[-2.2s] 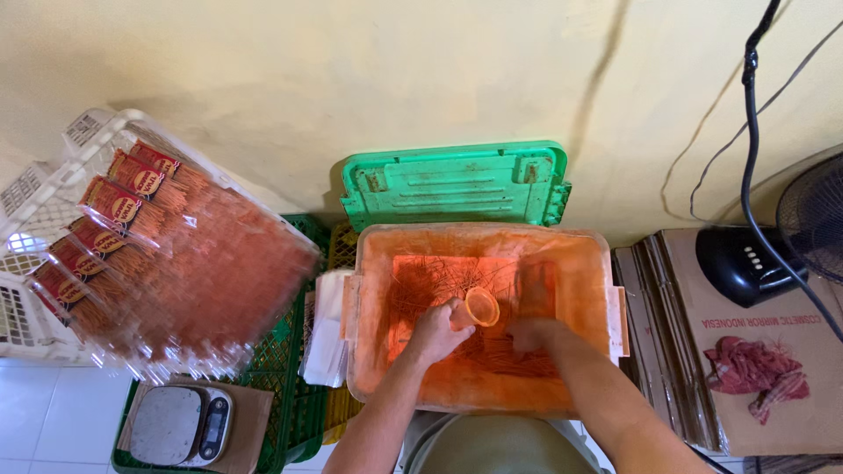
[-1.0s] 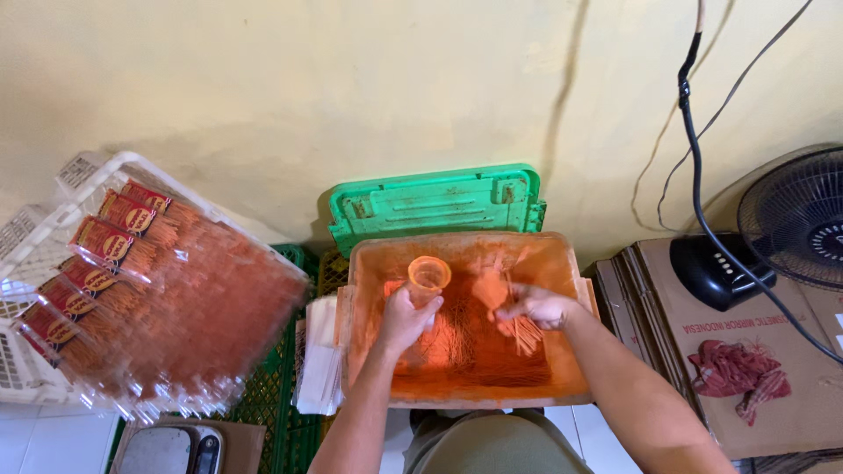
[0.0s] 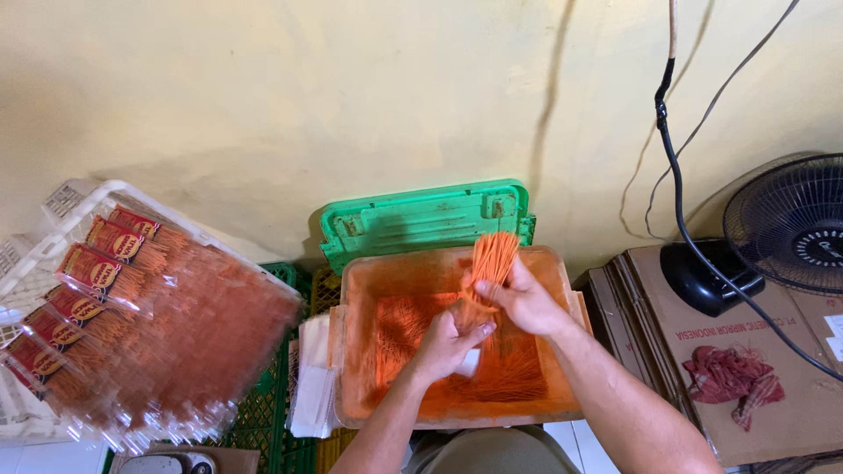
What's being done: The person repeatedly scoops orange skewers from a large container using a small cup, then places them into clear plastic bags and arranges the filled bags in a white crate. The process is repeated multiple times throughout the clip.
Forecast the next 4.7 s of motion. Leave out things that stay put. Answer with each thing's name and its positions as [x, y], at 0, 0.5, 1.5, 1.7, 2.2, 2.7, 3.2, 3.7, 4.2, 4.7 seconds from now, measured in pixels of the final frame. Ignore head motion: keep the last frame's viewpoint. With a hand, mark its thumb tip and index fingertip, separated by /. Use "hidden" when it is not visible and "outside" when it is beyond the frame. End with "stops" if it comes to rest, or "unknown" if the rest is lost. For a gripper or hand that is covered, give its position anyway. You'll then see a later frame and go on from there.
small orange funnel cup: [474, 307] [464, 295] [535, 185] hidden hidden hidden hidden hidden [251, 334] [260, 313]
clear plastic bag: [466, 358] [449, 342] [461, 297] [451, 287] [470, 307] [483, 313] [459, 291] [356, 300] [148, 323] [143, 320]
bunch of orange sticks: [490, 270] [460, 305] [463, 302] [453, 293] [473, 312] [485, 314] [463, 296] [355, 303] [150, 326] [145, 323]
left hand: [492, 327]/[488, 319] [480, 303]/[480, 285] [466, 305]/[459, 313] [460, 292]/[459, 284] [476, 297]/[457, 249] [487, 286]/[487, 264] [465, 297]/[467, 290] [330, 311]/[328, 281] [156, 299]/[151, 267] [150, 267]/[114, 251]
right hand: [479, 283]/[478, 246] [507, 253]/[500, 236] [522, 200]/[529, 160] [468, 293]/[460, 266] [446, 348]/[433, 299] [449, 356]/[434, 296] [445, 347]/[430, 290] [400, 317]/[387, 289] [258, 351]/[225, 327] [264, 335]/[236, 306]

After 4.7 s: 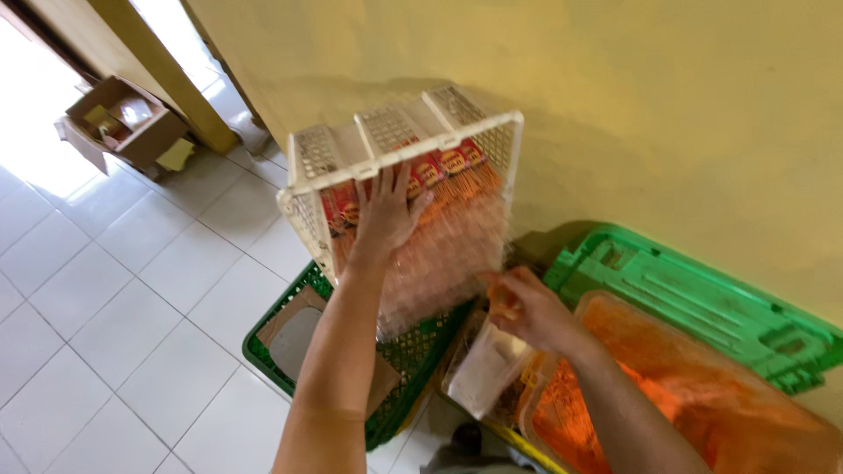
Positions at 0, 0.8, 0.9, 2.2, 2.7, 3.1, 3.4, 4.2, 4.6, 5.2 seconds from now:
small orange funnel cup: [502, 296] [594, 318] [613, 332] outside [833, 468] [810, 473] [718, 428] [680, 432] [686, 430] [685, 428]
clear plastic bag: hidden [480, 370] [475, 376] outside outside outside [678, 447] hidden hidden hidden
left hand: [430, 188]/[407, 154] [480, 338]/[477, 336] [465, 329]/[463, 326] [752, 454]/outside outside outside [725, 455]/[729, 433] [672, 448]/[675, 424] [682, 446]/[685, 426] [688, 451]/[691, 428]
right hand: [492, 318]/[484, 274] [597, 314]/[598, 293] [622, 324]/[620, 303] outside [830, 460]/[824, 450] outside/[820, 431] [677, 418]/[668, 409] outside outside outside

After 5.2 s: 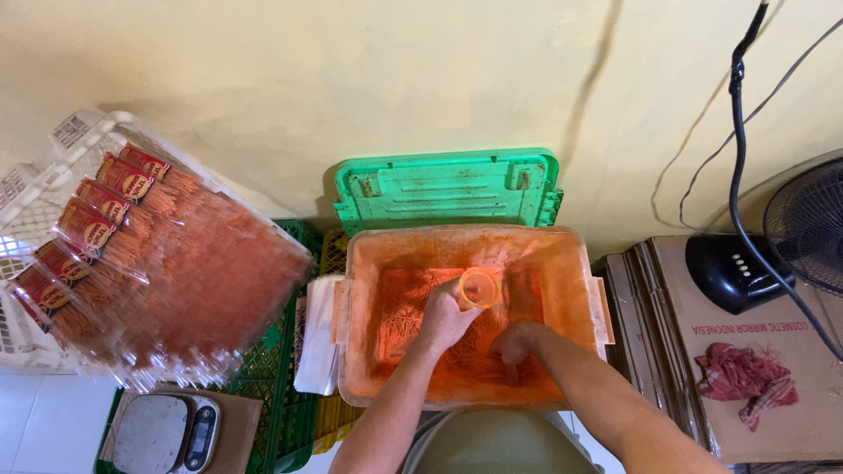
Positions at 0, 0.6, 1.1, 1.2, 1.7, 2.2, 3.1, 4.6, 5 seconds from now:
small orange funnel cup: [477, 288] [437, 268] [437, 272] [442, 274] [458, 280] [466, 291] [459, 291] [468, 301] [502, 312]
clear plastic bag: hidden hidden hidden hidden hidden hidden hidden [449, 335] [473, 359]
bunch of orange sticks: hidden [487, 322] [490, 316] [491, 283] hidden hidden hidden [531, 261] [523, 257]
left hand: [485, 304]/[481, 286] [457, 282]/[449, 268] [455, 289]/[448, 274] [458, 290]/[454, 276] [468, 298]/[463, 281] [473, 311]/[467, 291] [468, 311]/[461, 294] [467, 331]/[454, 320] [513, 341]/[510, 328]
right hand: [517, 385]/[499, 371] [494, 349]/[477, 332] [485, 316]/[487, 305] [478, 287]/[478, 277] [512, 348]/[497, 341] [517, 375]/[496, 357] [513, 371]/[499, 355] [530, 247]/[523, 236] [516, 253]/[522, 220]

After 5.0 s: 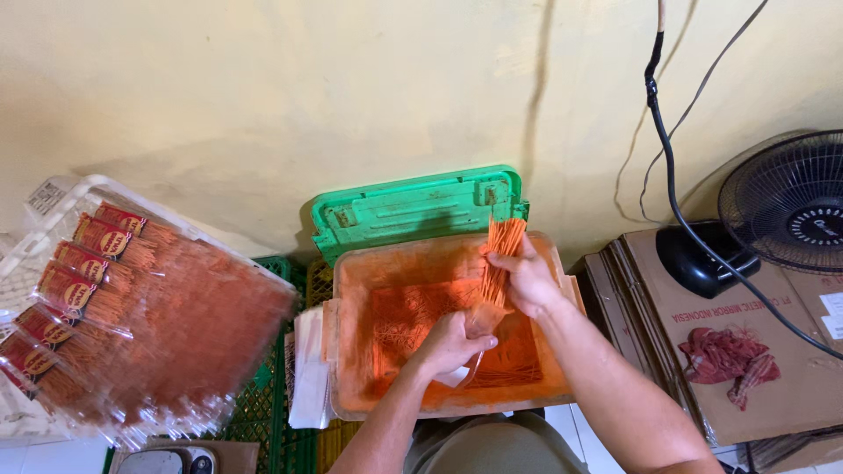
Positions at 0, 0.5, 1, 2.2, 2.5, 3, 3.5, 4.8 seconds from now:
small orange funnel cup: [485, 315] [485, 306] [475, 298] [469, 245] [528, 207] hidden hidden [421, 292]
clear plastic bag: [461, 363] [474, 345] hidden [461, 301] [455, 290] [482, 302] [471, 282] hidden
bunch of orange sticks: [499, 261] [494, 266] [479, 284] [461, 305] [455, 291] [483, 304] [477, 288] hidden
left hand: [497, 342]/[494, 329] [497, 326]/[492, 318] [494, 314]/[495, 293] [469, 305]/[458, 298] [458, 289]/[457, 283] [474, 278]/[466, 259] [479, 292]/[477, 274] [72, 304]/[73, 266]
right hand: [492, 257]/[496, 226] [484, 272]/[487, 232] [467, 304]/[460, 284] [509, 276]/[482, 200] [508, 221]/[514, 178] [452, 336]/[438, 301] [449, 322]/[443, 279] [407, 313]/[407, 281]

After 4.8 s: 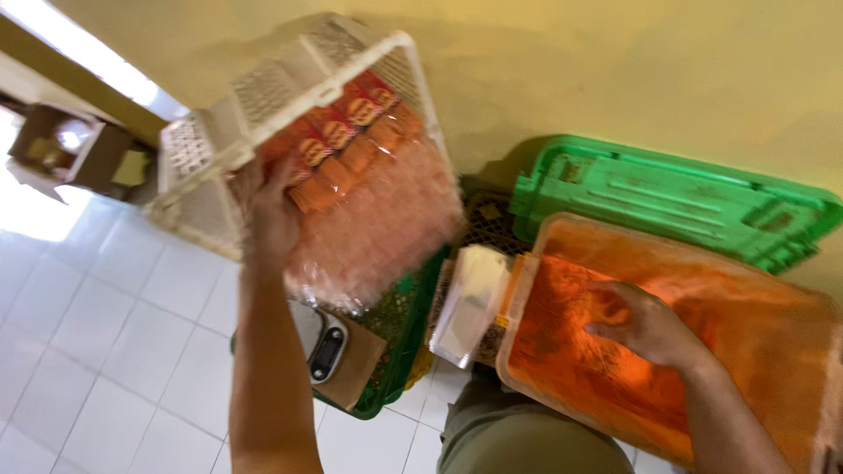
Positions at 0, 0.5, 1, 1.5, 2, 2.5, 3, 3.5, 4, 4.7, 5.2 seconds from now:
small orange funnel cup: [609, 311] [680, 301] [704, 316] [761, 324] [760, 320] [753, 321] [744, 329] [776, 319] [741, 341] [660, 317] [647, 328]
clear plastic bag: hidden hidden [432, 273] [559, 303] [631, 337] [668, 352] [678, 361] [673, 351] [668, 363] [622, 335] hidden
left hand: [281, 189]/[293, 152] [445, 262]/[430, 254] [421, 275]/[420, 269] [566, 305]/[560, 295] [647, 323]/[631, 338] [668, 330]/[667, 334] [672, 335]/[674, 337] [680, 348]/[669, 338] [674, 345]/[662, 357] [654, 340]/[654, 311] [638, 347]/[634, 326]
right hand: [585, 328]/[590, 290] [649, 310]/[671, 277] [678, 322]/[697, 286] [727, 332]/[766, 299] [738, 321]/[779, 303] [750, 315]/[764, 295] [737, 323]/[751, 300] [764, 318]/[793, 301] [735, 339]/[736, 319] [625, 353]/[620, 337] [625, 412]/[612, 391]

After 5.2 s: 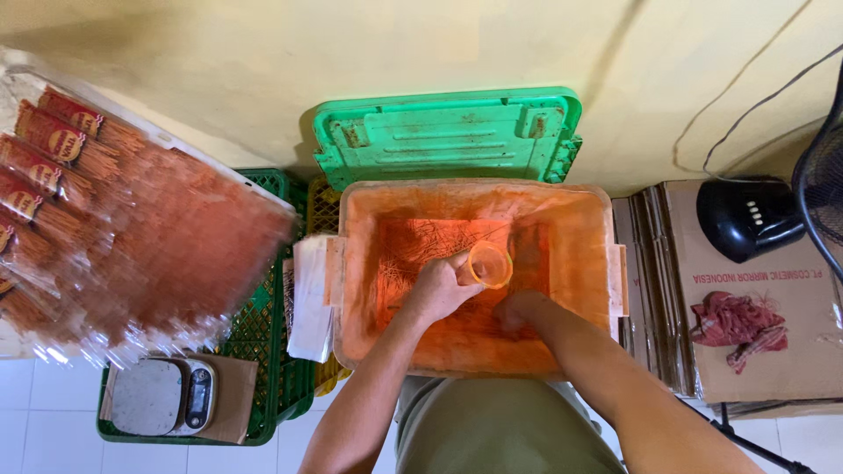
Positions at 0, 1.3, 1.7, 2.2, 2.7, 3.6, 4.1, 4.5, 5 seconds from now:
small orange funnel cup: [486, 266] [444, 244] [440, 247] [424, 240] [423, 239] [423, 245] [428, 248] [420, 247] [420, 244]
bunch of orange sticks: hidden hidden hidden [488, 277] [488, 315] [486, 261] [494, 324] [476, 250] [487, 326]
left hand: [482, 286]/[477, 268] [457, 264]/[451, 249] [451, 267]/[445, 249] [448, 259]/[444, 248] [448, 258]/[444, 245] [448, 265]/[443, 254] [452, 269]/[448, 254] [445, 267]/[440, 254] [444, 265]/[439, 251]
right hand: [511, 341]/[500, 327] [491, 258]/[496, 236] [453, 271]/[460, 252] [481, 269]/[472, 261] [479, 322]/[464, 311] [475, 257]/[466, 254] [479, 330]/[474, 321] [475, 230]/[463, 234] [478, 326]/[470, 307]

